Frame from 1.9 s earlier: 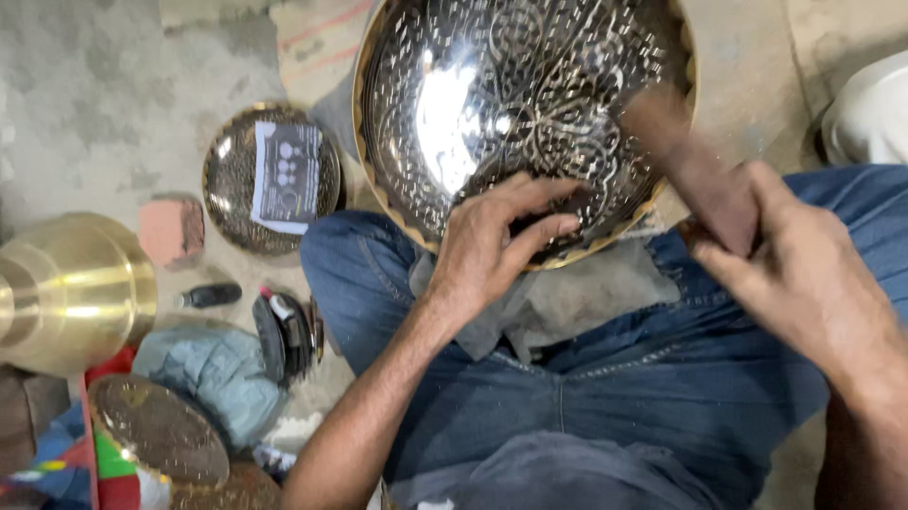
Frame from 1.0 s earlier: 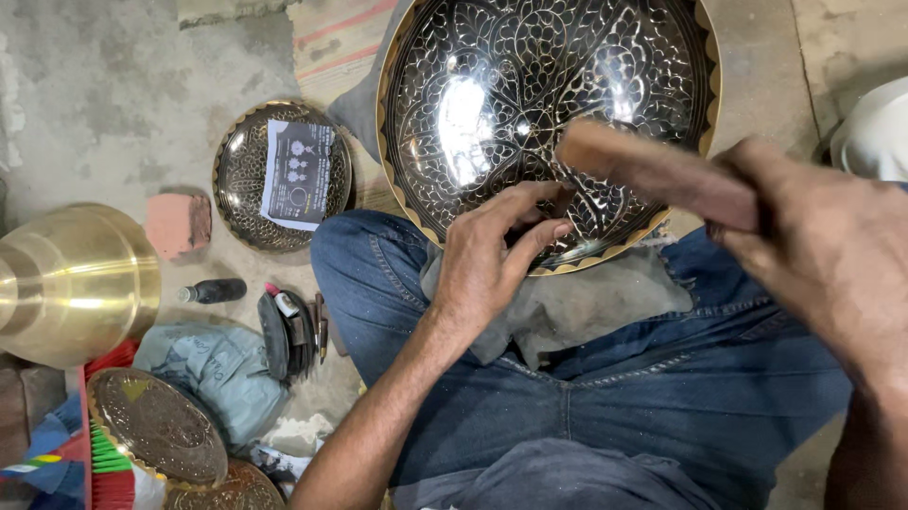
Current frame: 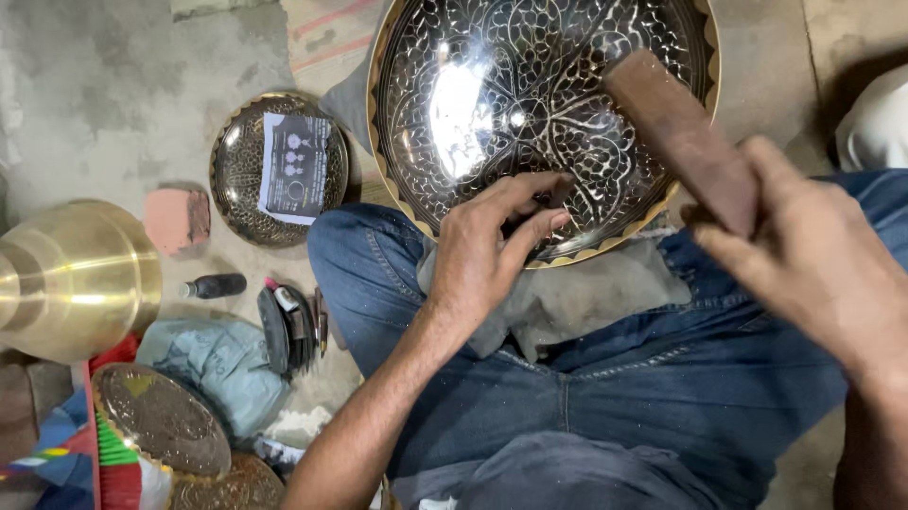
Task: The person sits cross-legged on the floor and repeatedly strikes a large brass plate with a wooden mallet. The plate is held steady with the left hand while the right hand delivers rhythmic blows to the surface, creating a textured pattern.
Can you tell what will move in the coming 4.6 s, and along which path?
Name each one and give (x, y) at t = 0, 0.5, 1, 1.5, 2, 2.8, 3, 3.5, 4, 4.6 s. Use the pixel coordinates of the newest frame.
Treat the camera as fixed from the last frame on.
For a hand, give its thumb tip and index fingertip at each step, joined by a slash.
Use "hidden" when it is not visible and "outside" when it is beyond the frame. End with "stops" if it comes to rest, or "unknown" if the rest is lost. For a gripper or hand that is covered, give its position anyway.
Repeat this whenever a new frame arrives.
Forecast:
large engraved black and brass plate: (543, 102) (542, 104) (542, 104) (540, 105) (538, 102) (540, 104) (539, 105) (532, 107) (523, 108) (523, 107)
wooden stick mallet: (698, 160) (679, 216) (692, 198) (715, 177) (683, 228) (702, 202) (699, 205) (704, 119) (680, 191) (685, 202)
right hand: (707, 236)/(735, 197) (721, 276)/(735, 234) (708, 251)/(730, 216) (694, 251)/(731, 220) (699, 279)/(724, 246) (683, 260)/(730, 237) (694, 267)/(739, 230) (654, 183)/(693, 128) (675, 247)/(699, 188) (706, 256)/(720, 201)

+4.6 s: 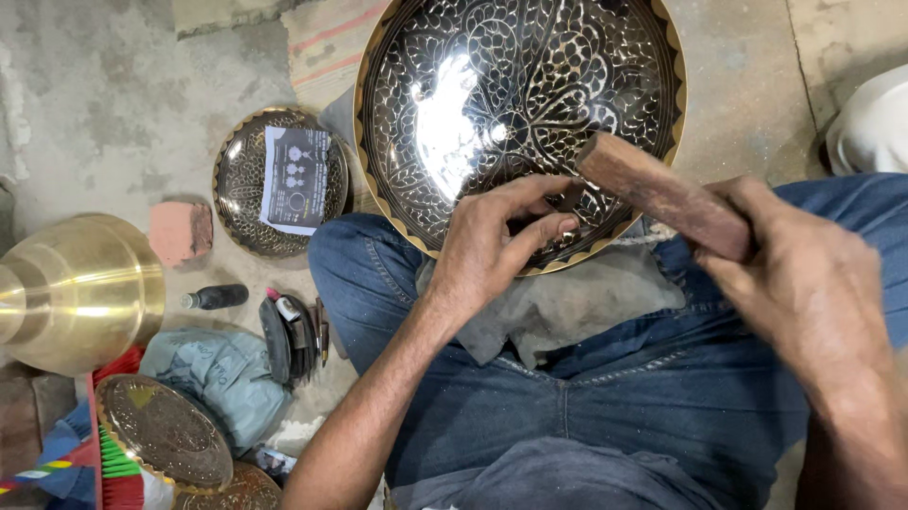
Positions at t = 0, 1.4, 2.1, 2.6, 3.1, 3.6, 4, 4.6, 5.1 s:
wooden stick mallet: (681, 207) (737, 157) (679, 218) (694, 214) (697, 200) (678, 188) (699, 176) (680, 182) (665, 210)
small metal chisel: (566, 198) (566, 202) (563, 206) (559, 202) (554, 199) (555, 196) (552, 197) (550, 197) (547, 202)
right hand: (703, 260)/(716, 205) (707, 235)/(744, 213) (719, 274)/(735, 231) (712, 260)/(745, 212) (710, 257)/(732, 206) (725, 238)/(736, 203) (726, 218)/(740, 155) (720, 224)/(743, 203) (709, 258)/(722, 217)

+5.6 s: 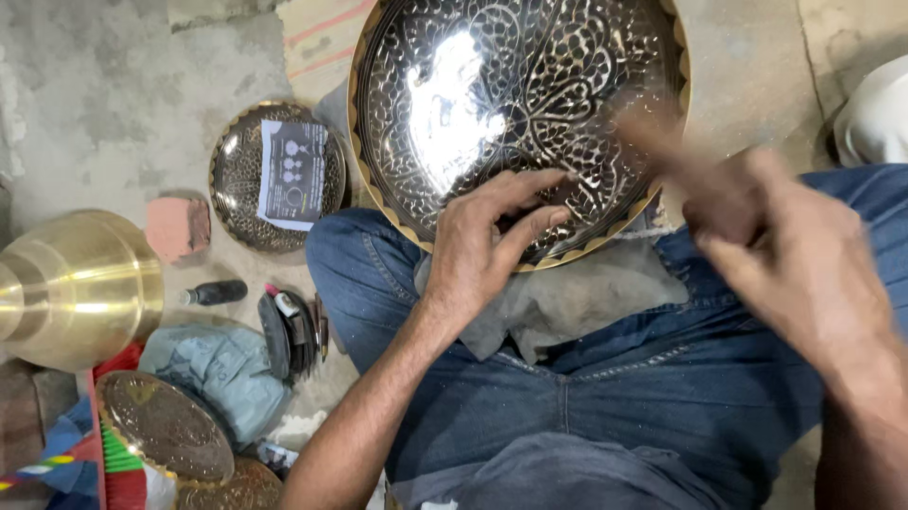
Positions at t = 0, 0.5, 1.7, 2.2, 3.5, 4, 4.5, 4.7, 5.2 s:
large engraved black and brass plate: (519, 106) (519, 108) (526, 110) (596, 66) (528, 109) stops
wooden stick mallet: (698, 181) (702, 166) (632, 410) (632, 410) (662, 261) (672, 178) (679, 189) (819, 92) (790, 130)
small metal chisel: (553, 194) (558, 195) (371, 192) (354, 199) (547, 184) (551, 180) (552, 181) stops
left hand: (562, 218)/(559, 178) (564, 216)/(563, 177) (395, 174)/(384, 160) (371, 169)/(365, 166) (567, 209)/(557, 163) (562, 211)/(553, 165) (565, 210)/(558, 162) stops
right hand: (707, 234)/(738, 190) (699, 248)/(731, 201) (662, 187)/(686, 123) (759, 126)/(776, 113) (673, 325)/(698, 283) (705, 234)/(714, 157) (716, 221)/(731, 182) (703, 184)/(743, 157) (723, 176)/(787, 144)

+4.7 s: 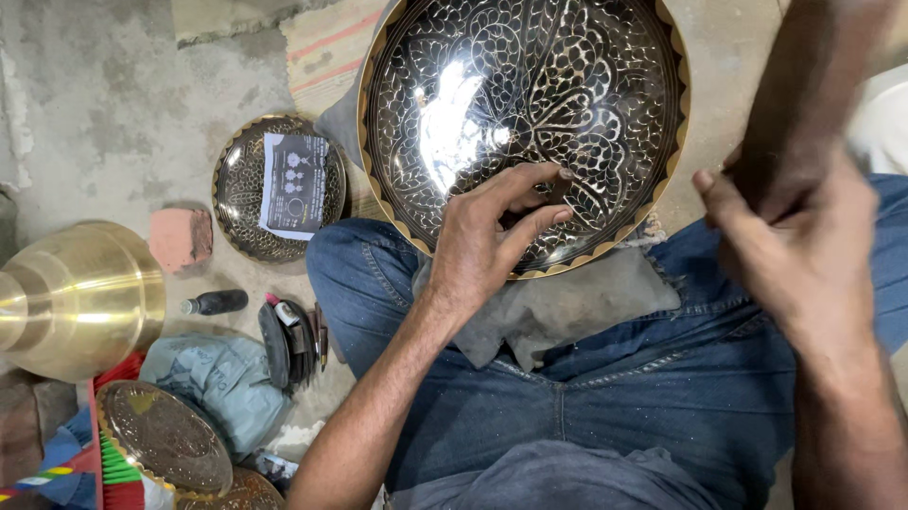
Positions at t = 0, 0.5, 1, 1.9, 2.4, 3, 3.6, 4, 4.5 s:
wooden stick mallet: (802, 106) (774, 142) (666, 204) (686, 186) (659, 183) (651, 164) (677, 147) (675, 160) (654, 167)
small metal chisel: (553, 190) (554, 193) (548, 193) (512, 189) (535, 188) stops
left hand: (563, 219)/(557, 175) (567, 220)/(558, 170) (558, 215)/(555, 169) (542, 212)/(529, 176) stops
right hand: (696, 194)/(733, 168) (714, 186)/(775, 155) (704, 237)/(716, 192) (712, 238)/(737, 195) (695, 226)/(711, 168) (696, 198)/(717, 168) (694, 215)/(720, 174) (705, 223)/(732, 180) (704, 225)/(724, 189)

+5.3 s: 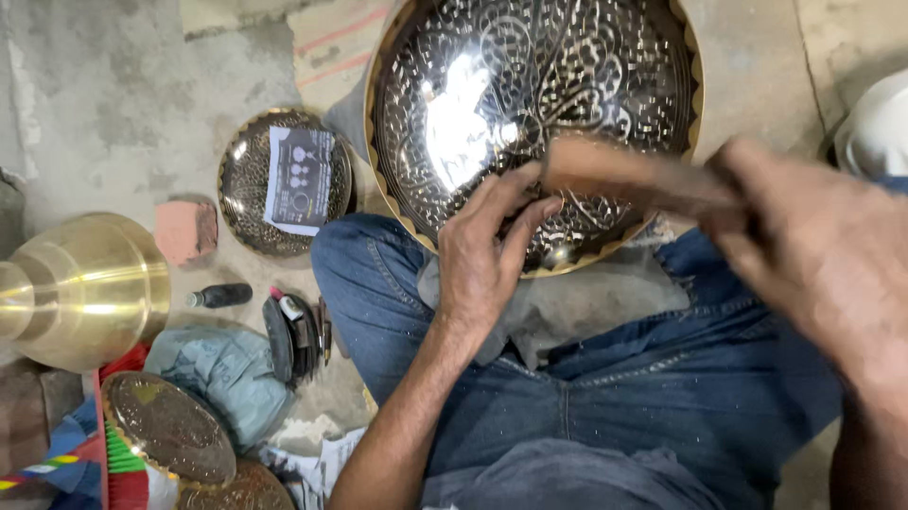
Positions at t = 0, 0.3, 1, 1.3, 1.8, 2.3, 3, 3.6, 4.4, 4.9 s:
wooden stick mallet: (667, 184) (694, 153) (671, 183) (661, 204) (656, 204) (666, 205) (665, 205) (656, 200) (650, 198) (677, 178)
right hand: (711, 216)/(732, 181) (701, 207)/(734, 179) (705, 241)/(728, 213) (699, 246)/(725, 206) (692, 246)/(717, 216) (695, 238)/(721, 200) (685, 249)/(701, 203) (695, 224)/(713, 198) (699, 223)/(717, 195) (687, 234)/(720, 201)

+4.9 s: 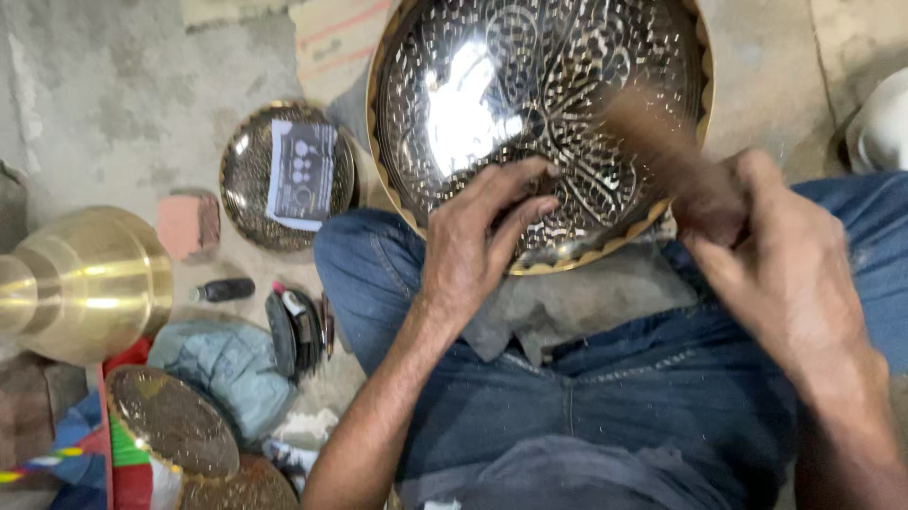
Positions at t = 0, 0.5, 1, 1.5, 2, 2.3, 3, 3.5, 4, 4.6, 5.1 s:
wooden stick mallet: (684, 173) (662, 192) (658, 203) (656, 202) (843, 131) (810, 124) (653, 209) (635, 176) (625, 145) (628, 137) (663, 73)
small metal chisel: (541, 184) (543, 181) (539, 186) (540, 186) (548, 182) (546, 184) (535, 193) (509, 195) (509, 183) stops
left hand: (548, 205)/(540, 161) (553, 207)/(542, 162) (550, 207)/(543, 159) (553, 204)/(547, 159) (553, 208)/(550, 165) (551, 207)/(545, 163) (549, 209)/(543, 164) (521, 205)/(507, 172) stops
right hand: (693, 229)/(728, 197) (695, 246)/(724, 208) (700, 239)/(726, 205) (704, 234)/(721, 204) (721, 193)/(772, 172) (715, 189)/(769, 137) (703, 251)/(723, 216) (691, 224)/(690, 160) (684, 167)/(707, 142) (680, 173)/(695, 125) (685, 158)/(712, 90)

